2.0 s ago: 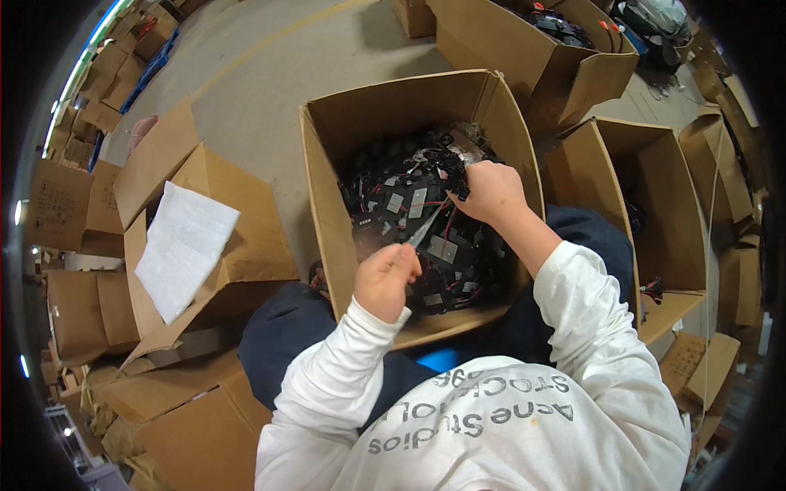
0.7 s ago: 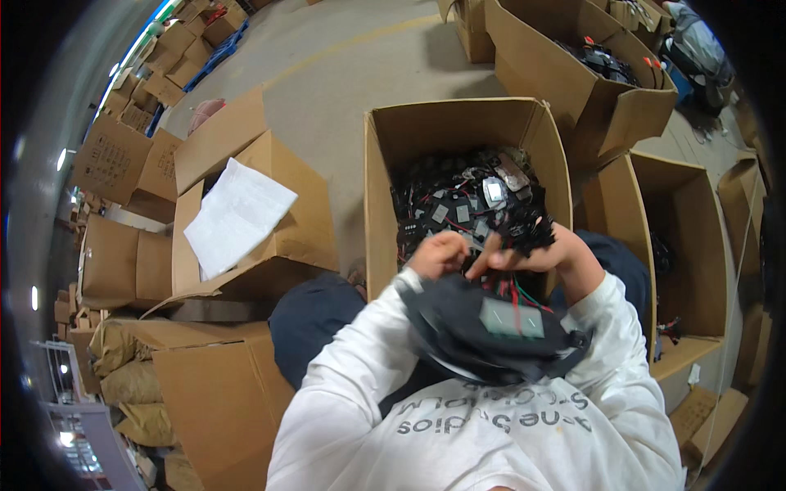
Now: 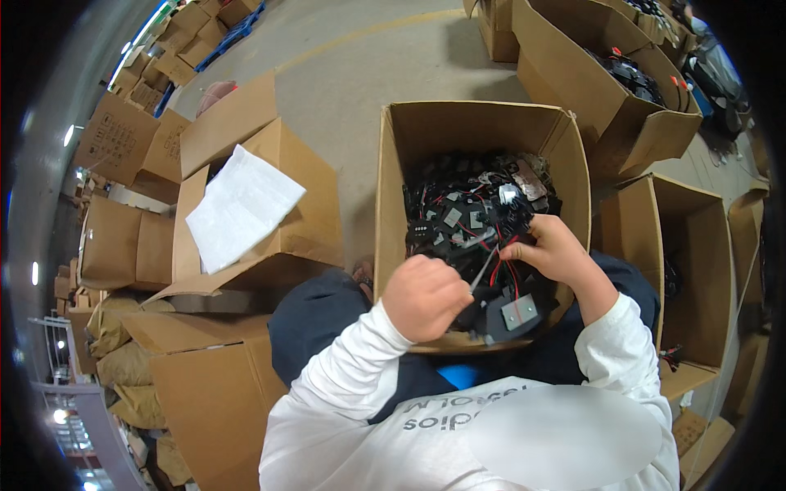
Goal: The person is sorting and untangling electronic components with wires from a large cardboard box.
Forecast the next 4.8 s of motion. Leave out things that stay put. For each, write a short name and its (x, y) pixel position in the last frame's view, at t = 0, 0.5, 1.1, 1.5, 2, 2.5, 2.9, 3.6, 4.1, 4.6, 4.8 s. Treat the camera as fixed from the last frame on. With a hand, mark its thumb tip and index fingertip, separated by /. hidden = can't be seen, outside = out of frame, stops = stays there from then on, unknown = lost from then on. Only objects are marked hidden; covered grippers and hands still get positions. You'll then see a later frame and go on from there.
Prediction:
tied bundle of black wired components: (506, 280) (461, 376) (449, 367) (461, 345) (463, 354) (463, 351) (455, 324) (467, 310) (458, 336) (452, 304) (456, 290)
left hand: (464, 299)/(459, 293) (451, 356)/(448, 364) (453, 350)/(444, 357) (451, 305)/(458, 282) (458, 309)/(460, 283) (459, 309)/(457, 294) (463, 302)/(458, 290) (459, 321)/(480, 298) (464, 310)/(469, 305) (416, 244)/(426, 270) (419, 248)/(429, 269)
right hand: (504, 266)/(507, 248) (463, 334)/(462, 329) (471, 335)/(450, 317) (471, 302)/(478, 303) (477, 302)/(475, 313) (491, 275)/(471, 282) (481, 296)/(466, 295) (483, 325)/(470, 317) (464, 346)/(465, 336) (481, 287)/(490, 283) (467, 314)/(472, 311)

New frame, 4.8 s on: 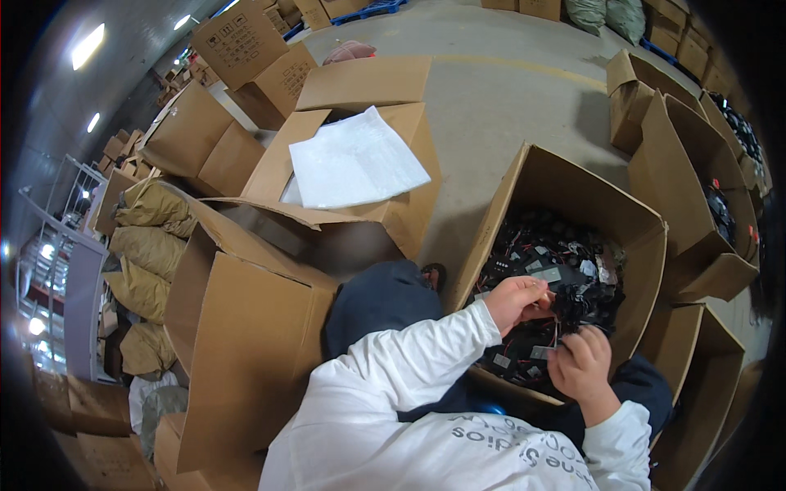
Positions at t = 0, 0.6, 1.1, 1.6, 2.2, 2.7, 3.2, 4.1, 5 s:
tied bundle of black wired components: (559, 329) (543, 355) (548, 361) (561, 352) (559, 353) (552, 363) (549, 354) (542, 354) (555, 337)
left hand: (544, 282)/(543, 303) (558, 324)/(552, 337) (558, 338)/(549, 348) (558, 328)/(567, 316) (555, 326)/(553, 322) (561, 340)/(564, 344) (560, 327)/(560, 332) (556, 348)/(556, 341) (557, 329)/(564, 320)
right hand: (556, 352)/(565, 351) (558, 341)/(559, 326) (558, 346)/(558, 345) (577, 324)/(573, 332) (578, 332)/(566, 329) (593, 328)/(577, 329) (567, 359)/(567, 346) (560, 363)/(563, 357) (561, 349)/(558, 341)

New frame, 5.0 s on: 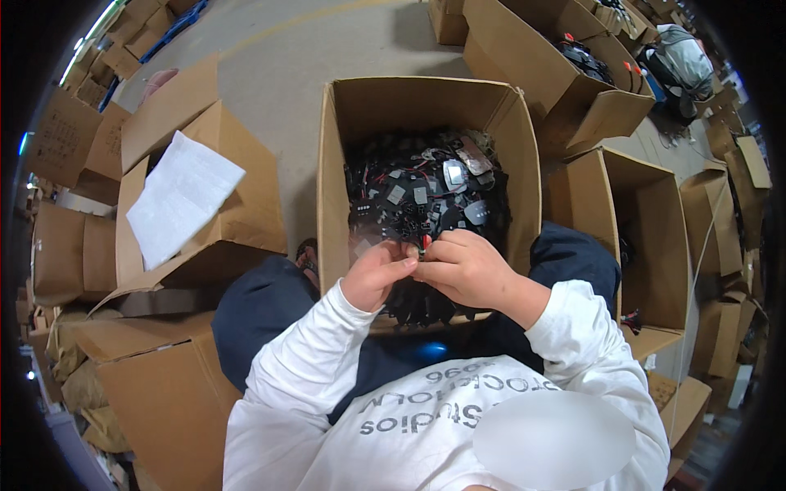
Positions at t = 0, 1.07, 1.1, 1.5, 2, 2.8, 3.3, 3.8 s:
tied bundle of black wired components: (415, 270) (410, 279) (410, 276) (618, 138) hidden hidden hidden hidden
black plastic panel with white squares: hidden hidden hidden hidden hidden (414, 218) (403, 175) (464, 172)
gray-backed wired component: hidden hidden hidden hidden hidden (497, 164) (492, 176) (523, 151)
left hand: (411, 261)/(420, 246) (381, 215)/(381, 218) (380, 213)/(381, 216) (375, 225)/(373, 224) (400, 249)/(394, 243) (436, 251)/(414, 210) (400, 216)/(406, 198) (454, 203)/(475, 179)
right hand: (429, 279)/(419, 274) (445, 293)/(455, 293) (450, 274)/(458, 281) (653, 177)/(642, 171) (588, 152)/(587, 141) (505, 170)/(505, 156) (485, 203)/(486, 192) (505, 132)/(472, 152)

